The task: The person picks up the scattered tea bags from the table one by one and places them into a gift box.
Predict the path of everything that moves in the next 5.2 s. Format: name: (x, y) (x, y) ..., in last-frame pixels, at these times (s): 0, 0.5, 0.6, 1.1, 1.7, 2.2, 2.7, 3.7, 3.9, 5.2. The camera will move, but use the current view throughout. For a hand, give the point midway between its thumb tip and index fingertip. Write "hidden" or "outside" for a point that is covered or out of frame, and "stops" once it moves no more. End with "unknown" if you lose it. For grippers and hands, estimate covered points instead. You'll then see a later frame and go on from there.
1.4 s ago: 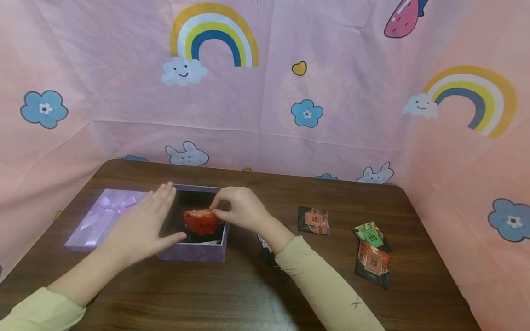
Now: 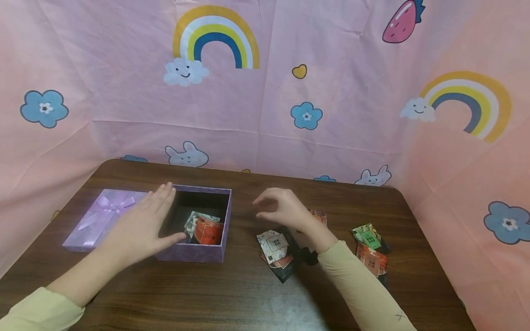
white and black tea bag: (273, 246) (273, 246) (273, 246) (273, 246) (275, 246) (282, 238) (285, 225) (264, 195) (257, 189) (203, 214)
right hand: (247, 210) (255, 227) (256, 229) (257, 238) (258, 241) (265, 229) (272, 214) (261, 182) (256, 176) (205, 203)

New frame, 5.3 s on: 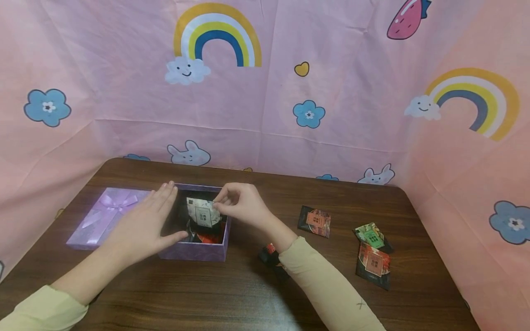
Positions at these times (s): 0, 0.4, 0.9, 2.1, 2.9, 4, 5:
white and black tea bag: (204, 216) (203, 220) (206, 221) (207, 227) stops
red-orange and black tea bag: (272, 255) (272, 255) (272, 255) (272, 255) (272, 255) (284, 255) (282, 254)
right hand: (207, 205) (207, 207) (211, 208) (219, 204) (256, 218) (271, 241) (271, 252)

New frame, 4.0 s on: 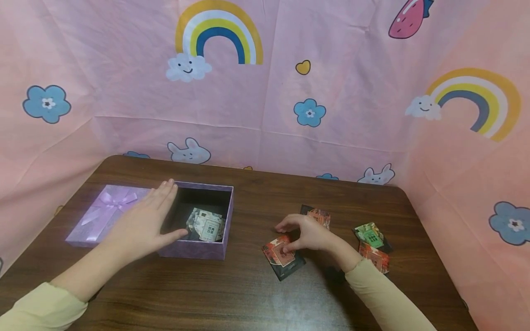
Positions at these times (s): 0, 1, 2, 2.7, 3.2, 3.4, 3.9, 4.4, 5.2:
red-orange and black tea bag: (283, 257) (281, 256) (283, 246) (273, 215) (255, 192) (244, 187) (215, 192) (201, 209) (203, 222)
right hand: (271, 240) (271, 251) (271, 237) (264, 204) (248, 178) (237, 173) (209, 177) (195, 195) (197, 208)

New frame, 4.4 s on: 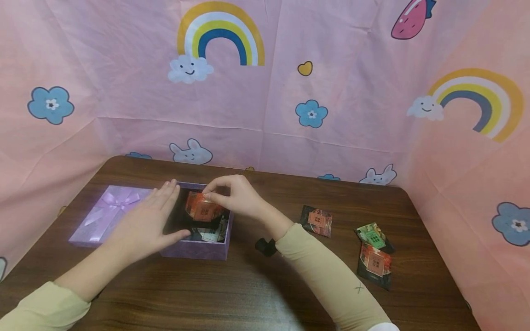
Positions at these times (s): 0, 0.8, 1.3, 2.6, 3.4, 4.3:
red-orange and black tea bag: (204, 210) (205, 223) stops
right hand: (197, 195) (199, 209) (201, 212) (251, 189) (299, 191) (320, 208)

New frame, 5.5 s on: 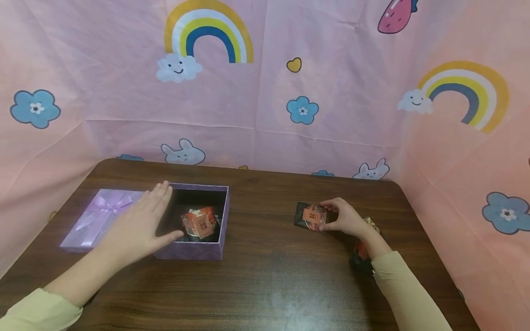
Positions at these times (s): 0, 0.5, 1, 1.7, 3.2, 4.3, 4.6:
salmon-brown and black tea bag: (311, 216) (313, 213) (312, 202) (297, 193) (213, 188) (199, 220) (200, 225)
right hand: (311, 216) (312, 215) (314, 201) (299, 187) (208, 174) (189, 208) (190, 211)

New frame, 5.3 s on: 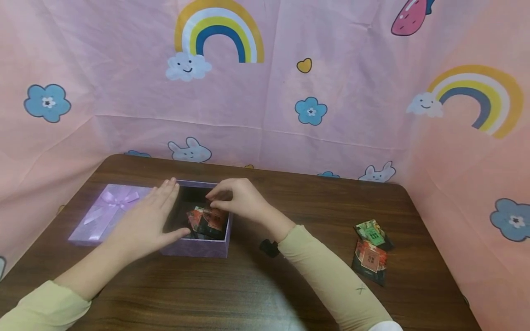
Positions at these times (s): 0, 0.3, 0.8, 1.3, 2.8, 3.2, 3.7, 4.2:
right hand: (201, 201) (211, 196) (242, 191) (280, 195) (367, 231) (369, 243) (366, 248) (361, 254)

